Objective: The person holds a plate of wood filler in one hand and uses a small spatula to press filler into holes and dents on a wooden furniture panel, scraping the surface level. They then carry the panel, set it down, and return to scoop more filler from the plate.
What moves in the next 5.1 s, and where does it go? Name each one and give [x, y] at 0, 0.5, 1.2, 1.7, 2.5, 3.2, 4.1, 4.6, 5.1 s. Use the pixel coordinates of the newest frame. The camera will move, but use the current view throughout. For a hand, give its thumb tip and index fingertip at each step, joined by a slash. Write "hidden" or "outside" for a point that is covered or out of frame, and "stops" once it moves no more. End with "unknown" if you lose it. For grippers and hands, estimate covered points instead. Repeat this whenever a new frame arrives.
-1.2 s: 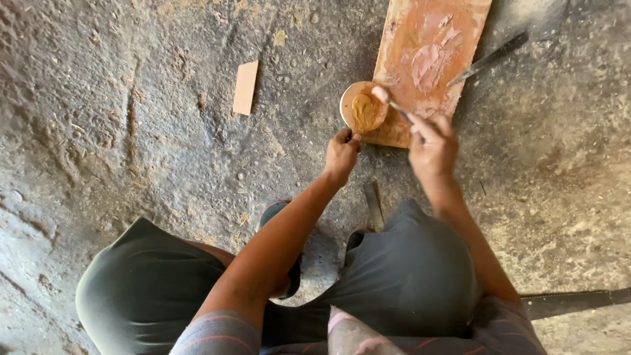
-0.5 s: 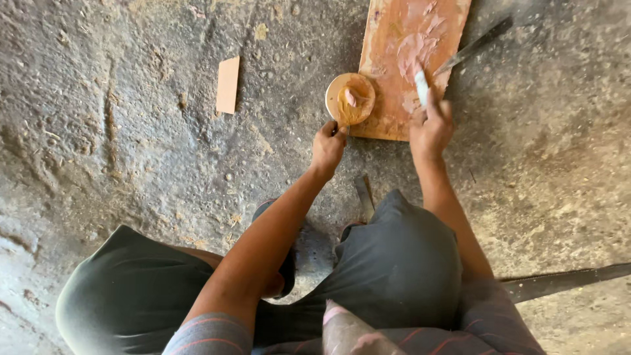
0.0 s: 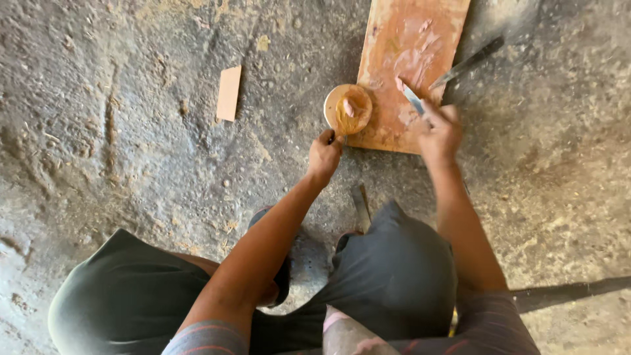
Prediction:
round plate of wood filler: [348, 109] [346, 109] [345, 106] [347, 108] [287, 168] outside outside outside outside
small metal spatula: [413, 100] [432, 78] [397, 109] [432, 94] [480, 251] hidden outside outside outside
left hand: [348, 124]/[347, 132] [343, 126]/[342, 131] [342, 126]/[340, 126] [346, 122]/[343, 125] [291, 206]/[285, 212] outside outside outside outside
right hand: [424, 84]/[421, 48] [440, 52]/[427, 28] [412, 92]/[406, 62] [426, 98]/[431, 59] [491, 266]/[500, 242] unknown

